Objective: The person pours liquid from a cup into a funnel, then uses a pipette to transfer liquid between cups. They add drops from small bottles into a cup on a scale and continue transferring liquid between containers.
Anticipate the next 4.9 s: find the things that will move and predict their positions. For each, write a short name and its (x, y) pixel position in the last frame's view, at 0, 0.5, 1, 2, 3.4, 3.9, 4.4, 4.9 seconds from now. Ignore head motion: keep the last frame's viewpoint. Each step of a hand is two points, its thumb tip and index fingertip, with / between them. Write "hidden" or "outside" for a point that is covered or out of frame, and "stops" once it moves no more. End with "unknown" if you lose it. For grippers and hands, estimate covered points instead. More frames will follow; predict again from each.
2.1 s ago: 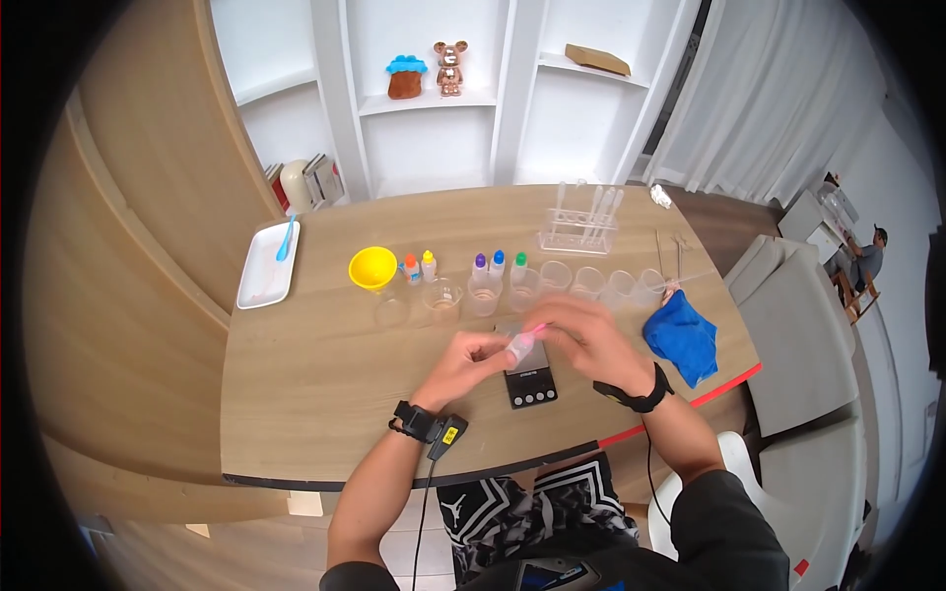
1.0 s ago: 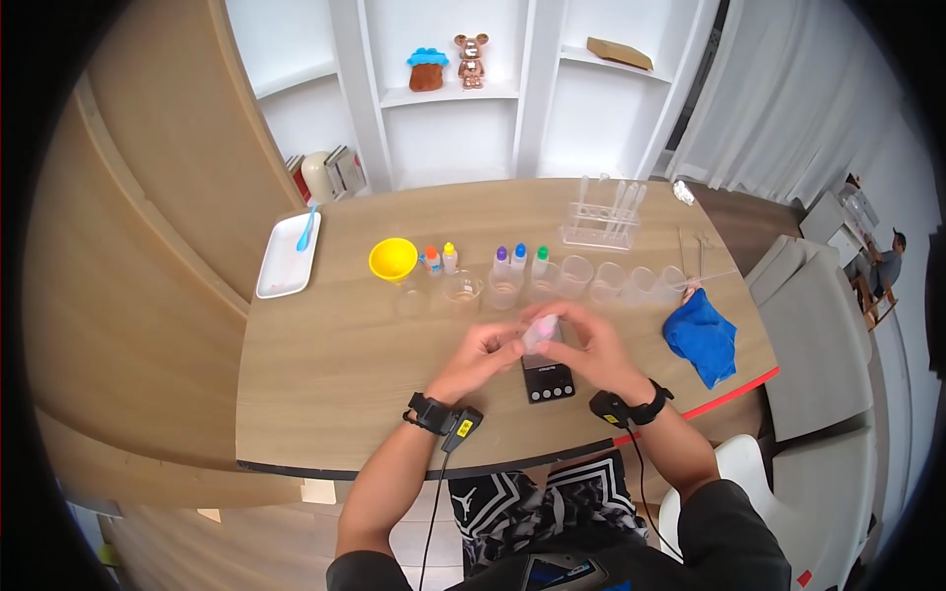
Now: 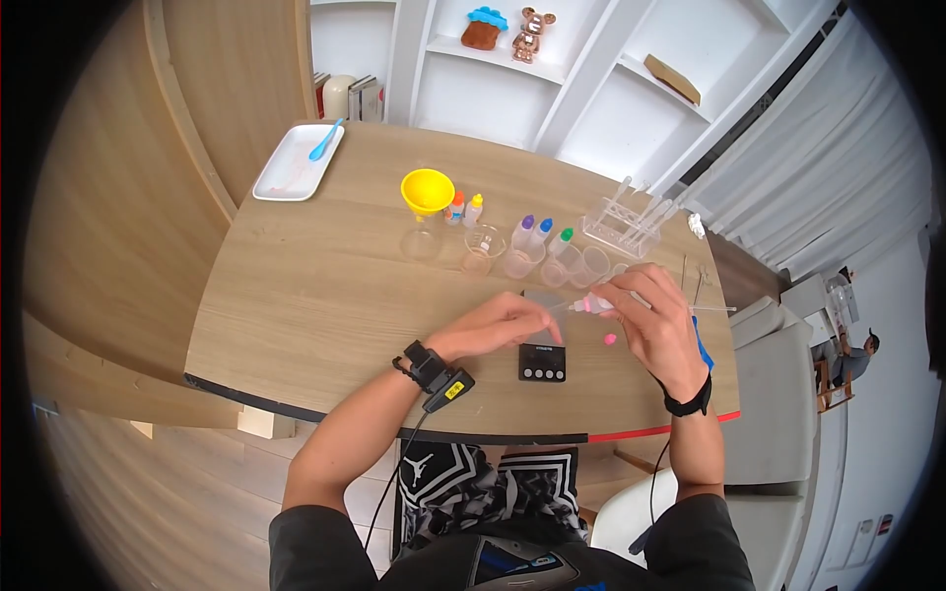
small dropper bottle with pink liquid: (593, 304) (592, 303) (551, 316) (554, 323) (554, 331) (554, 326) (597, 229) (577, 243)
pink bottle cap: (609, 340) (609, 340) (603, 332) (591, 317) (575, 325) (578, 321) (611, 219) (586, 232)
left hand: (551, 318)/(555, 343) (543, 301)/(554, 339) (549, 328)/(549, 321) (550, 336)/(545, 332) (550, 346)/(548, 337) (549, 341)/(552, 331) (550, 318)/(544, 337) (550, 316)/(543, 338)
right hand: (616, 317)/(605, 287) (607, 316)/(602, 286) (556, 331)/(561, 307) (591, 326)/(589, 309) (572, 323)/(586, 328) (575, 326)/(578, 315) (613, 223)/(611, 218) (600, 226)/(595, 221)

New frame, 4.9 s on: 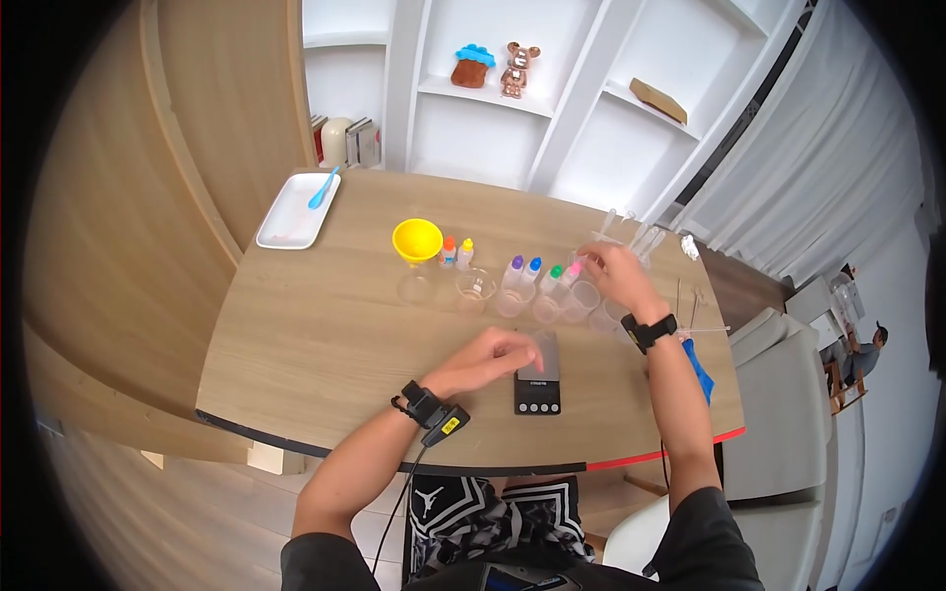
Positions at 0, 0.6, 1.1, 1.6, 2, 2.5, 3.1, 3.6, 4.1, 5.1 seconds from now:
clear glass beaker: (473, 288) (473, 288) (476, 292) (457, 289) (523, 299) (560, 319) (570, 325) stops
clear test tube: hidden hidden hidden (623, 358) (616, 369) (617, 379) (610, 381) stops
left hand: (537, 352)/(533, 373) (531, 356)/(550, 358) (481, 306)/(483, 269) (482, 309)/(472, 273) (542, 334)/(548, 278) (572, 353)/(586, 299) (579, 355)/(609, 305) stops
right hand: (586, 261)/(582, 255) (578, 347)/(565, 337) (638, 325)/(628, 332) (622, 336)/(615, 332) (604, 359)/(598, 349) (598, 366)/(594, 354) (595, 368)/(591, 353) unknown

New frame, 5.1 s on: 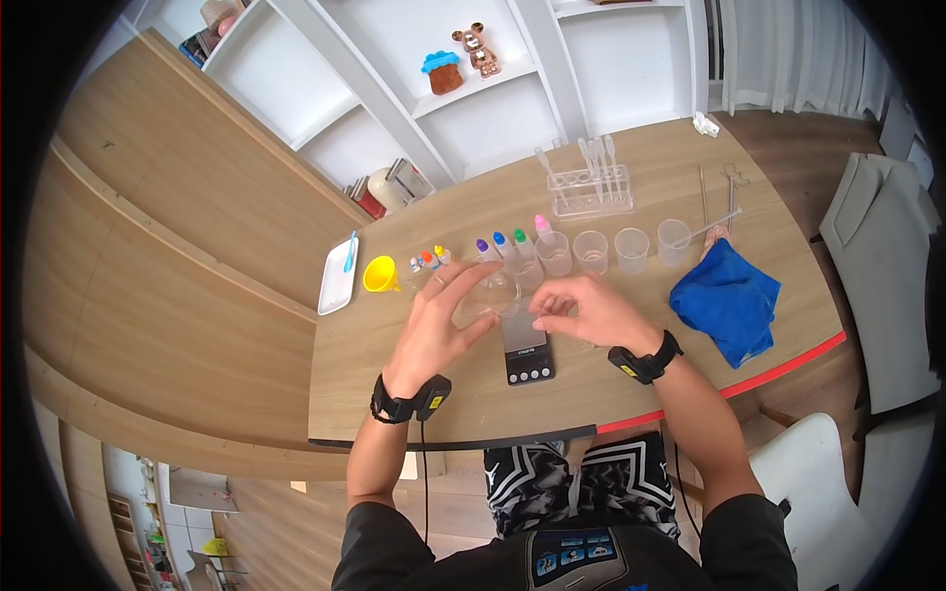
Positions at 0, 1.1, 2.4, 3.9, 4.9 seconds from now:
clear glass beaker: (486, 295) (448, 295) (491, 292) stops
left hand: (493, 321)/(497, 265) (459, 319)/(444, 274) (493, 320)/(499, 263) (488, 315)/(503, 263) (485, 316)/(486, 266)

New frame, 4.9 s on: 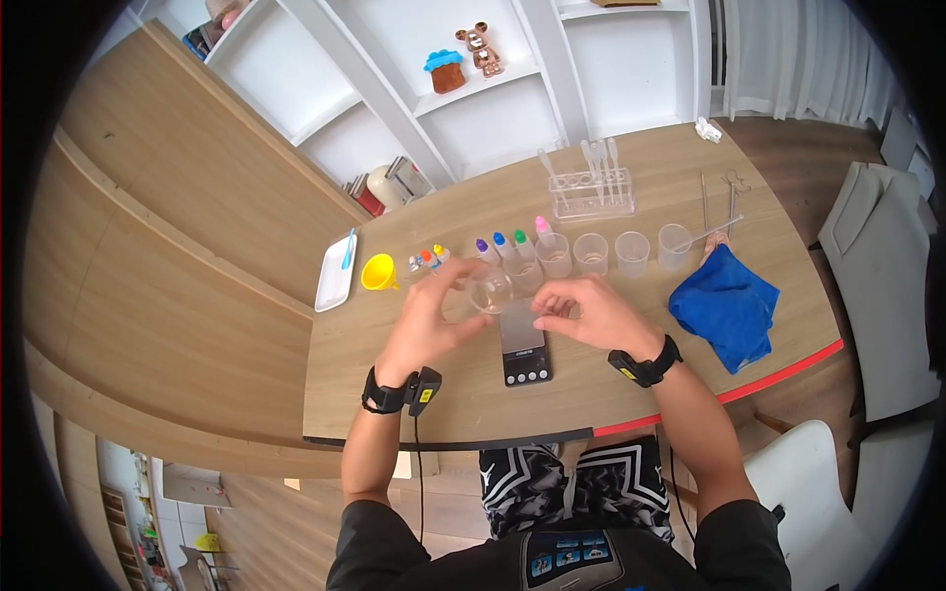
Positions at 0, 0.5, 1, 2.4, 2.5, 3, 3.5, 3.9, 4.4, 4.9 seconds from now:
clear glass beaker: (485, 293) (435, 286) (441, 284) stops
clear test tube: (569, 334) (564, 326) (565, 306) hidden hidden hidden hidden (502, 340) (498, 339) (510, 337)
thin glass stirring rod: (708, 232) (708, 232) (708, 232) (708, 232) (708, 232) (707, 230) (590, 266) (536, 325) (520, 328) (523, 328)
left hand: (485, 317)/(487, 267) (451, 300)/(435, 270) (459, 299)/(435, 267) (480, 314)/(497, 317) (481, 314)/(496, 317) (481, 318)/(493, 326) (489, 325)/(499, 334) (507, 340)/(516, 346) (498, 344)/(507, 350) (505, 341)/(514, 349)
right hand: (539, 324)/(539, 310) (541, 315)/(540, 303) (552, 287)/(552, 275) (739, 204)/(729, 221) (765, 195)/(760, 204) (744, 202)/(740, 211) (637, 227)/(632, 233) (539, 312)/(543, 307) (515, 324)/(523, 322) (528, 317)/(534, 315)

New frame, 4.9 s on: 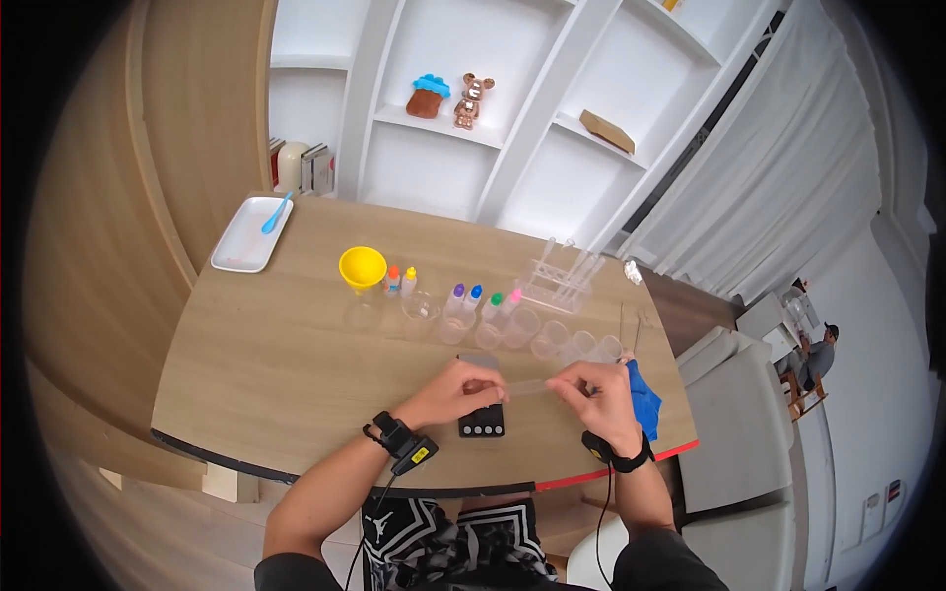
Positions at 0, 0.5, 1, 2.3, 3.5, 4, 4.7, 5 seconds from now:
clear test tube: (503, 390) hidden hidden hidden (474, 357) (494, 357) (437, 353) (440, 352)
thin glass stirring rod: (523, 386) (607, 354) (637, 348) stops
translucent plastic cup: (578, 346) (578, 346) (578, 346) (515, 372) (492, 367) stops
left hand: (500, 393)/(501, 402) (493, 379)/(495, 387) (493, 379)/(494, 386) (477, 360)/(482, 370) (459, 357)/(458, 346) (478, 352)/(477, 346) (442, 342)/(442, 353) (434, 345)/(443, 358)
right hand: (558, 378)/(562, 378) (674, 345)/(667, 350) (674, 340)/(671, 349) (519, 385)/(520, 345) (497, 389)/(499, 354) (493, 389)/(493, 354) (532, 364)/(539, 361) (515, 402)/(523, 406)

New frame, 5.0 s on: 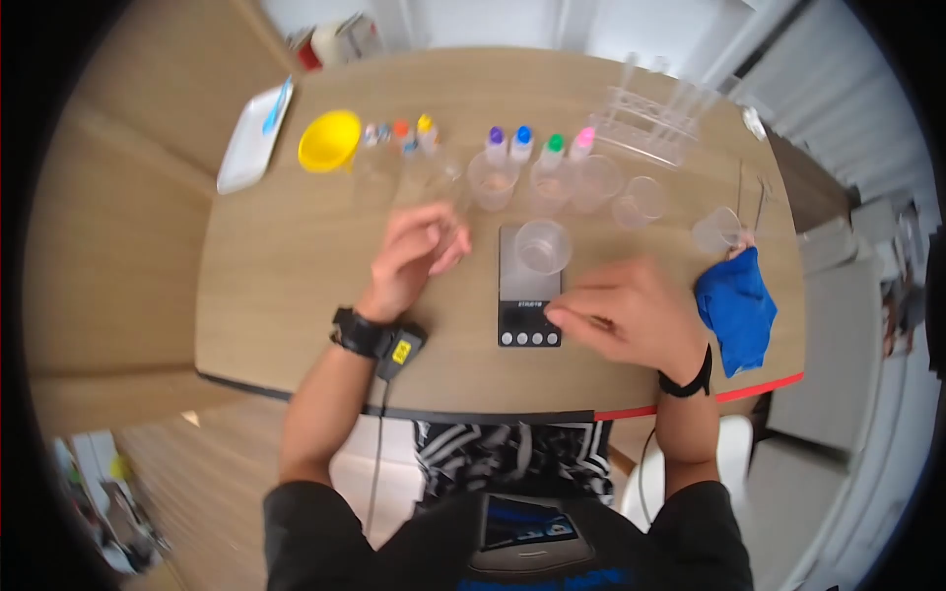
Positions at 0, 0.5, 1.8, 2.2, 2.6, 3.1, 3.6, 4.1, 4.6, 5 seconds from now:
translucent plastic cup: (541, 248) (541, 248) (541, 248) (541, 248) (541, 248) (541, 248) (557, 269) (707, 224) (686, 220) (685, 217)
right hand: (563, 314)/(580, 318) (522, 352)/(518, 347) (545, 339)/(576, 332) (561, 328)/(597, 321) (560, 331)/(603, 319) (579, 280)/(588, 261) (566, 293)/(544, 238) (694, 235)/(704, 195) (685, 233)/(689, 192) (718, 196)/(736, 235)

